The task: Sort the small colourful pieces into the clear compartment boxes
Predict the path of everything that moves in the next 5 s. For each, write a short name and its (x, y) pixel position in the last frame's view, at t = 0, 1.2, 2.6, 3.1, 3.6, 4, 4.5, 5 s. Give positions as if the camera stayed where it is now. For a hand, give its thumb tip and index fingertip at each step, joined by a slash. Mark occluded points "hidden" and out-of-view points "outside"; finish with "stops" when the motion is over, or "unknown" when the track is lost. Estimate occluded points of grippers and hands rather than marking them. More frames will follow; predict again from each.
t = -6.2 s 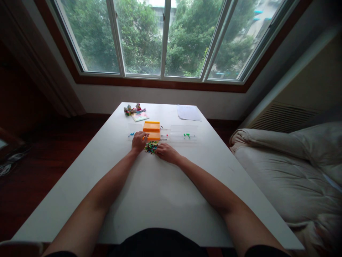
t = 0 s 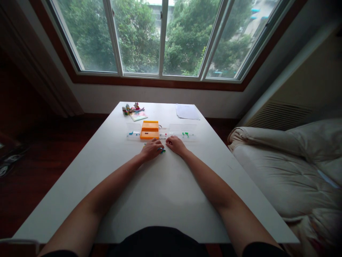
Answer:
left hand: (162, 150)/(164, 150) (155, 141)/(156, 141) (157, 144)/(158, 144) (161, 151)/(161, 151) (159, 146)/(159, 147) (159, 145)/(160, 144) (153, 141)/(153, 140) (143, 135)/(145, 131)
right hand: (167, 144)/(167, 144) (181, 132)/(181, 132) (171, 142)/(169, 141) (166, 150)/(166, 150) (166, 145)/(165, 145) (162, 145)/(162, 142) (164, 145)/(165, 144) (165, 145)/(164, 144)

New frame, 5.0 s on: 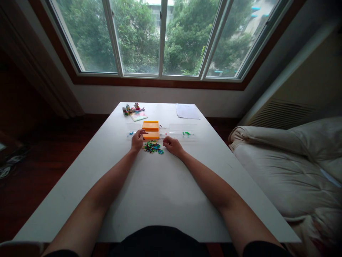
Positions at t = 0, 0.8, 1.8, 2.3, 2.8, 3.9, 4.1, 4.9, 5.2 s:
left hand: (143, 135)/(145, 131) (147, 142)/(148, 142) (151, 141)/(152, 142) (158, 147)/(159, 147) stops
right hand: (165, 144)/(164, 144) (164, 145)/(161, 145) (174, 136)/(173, 135) (185, 131)/(184, 130) (178, 135)/(177, 134) (173, 139)/(171, 139) (172, 140)/(170, 139) stops

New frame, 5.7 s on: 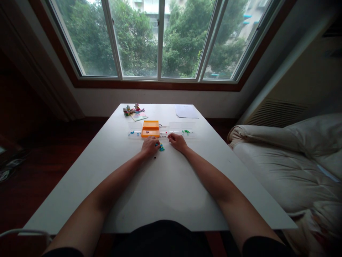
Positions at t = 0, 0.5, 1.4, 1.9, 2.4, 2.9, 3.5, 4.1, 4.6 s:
left hand: (160, 145)/(160, 145) (160, 145)/(160, 145) (161, 145)/(160, 145) (144, 132)/(145, 132) (135, 130)/(136, 131) (133, 131)/(133, 130) (138, 132)/(140, 132) (149, 136)/(151, 136) (158, 142)/(158, 141)
right hand: (170, 139)/(168, 138) (169, 140)/(167, 139) (168, 140)/(167, 140) (170, 141)/(168, 141) (168, 141)/(167, 142) (165, 143)/(164, 144) (155, 159)/(155, 158) (165, 141)/(163, 140) (164, 141)/(161, 139)

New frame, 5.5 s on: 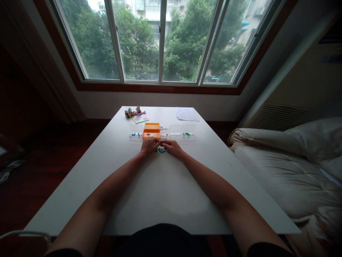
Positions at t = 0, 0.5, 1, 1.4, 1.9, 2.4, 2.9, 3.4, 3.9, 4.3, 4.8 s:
left hand: (159, 143)/(159, 143) (145, 134)/(144, 135) (145, 135)/(144, 135) (147, 137)/(147, 138) (149, 140)/(149, 140) stops
right hand: (163, 145)/(159, 142) (165, 143)/(162, 142) (165, 143)/(162, 142) (167, 143)/(165, 143) (166, 146)/(165, 147) (169, 142)/(169, 142) (190, 132)/(191, 132) (191, 133)/(190, 133) (177, 139)/(176, 139) (167, 152)/(162, 150) (165, 152)/(163, 151)

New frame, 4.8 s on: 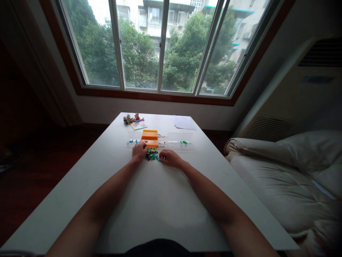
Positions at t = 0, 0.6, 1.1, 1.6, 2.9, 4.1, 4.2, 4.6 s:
left hand: (147, 147)/(147, 148) (147, 147)/(147, 148) (147, 147)/(147, 148) (147, 147)/(147, 148) (147, 147)/(147, 148) (162, 156)/(163, 156) stops
right hand: (162, 160)/(161, 159) (159, 160)/(158, 159) (165, 155)/(160, 155) (160, 157)/(158, 156) (185, 139)/(186, 140) (173, 147)/(170, 146) stops

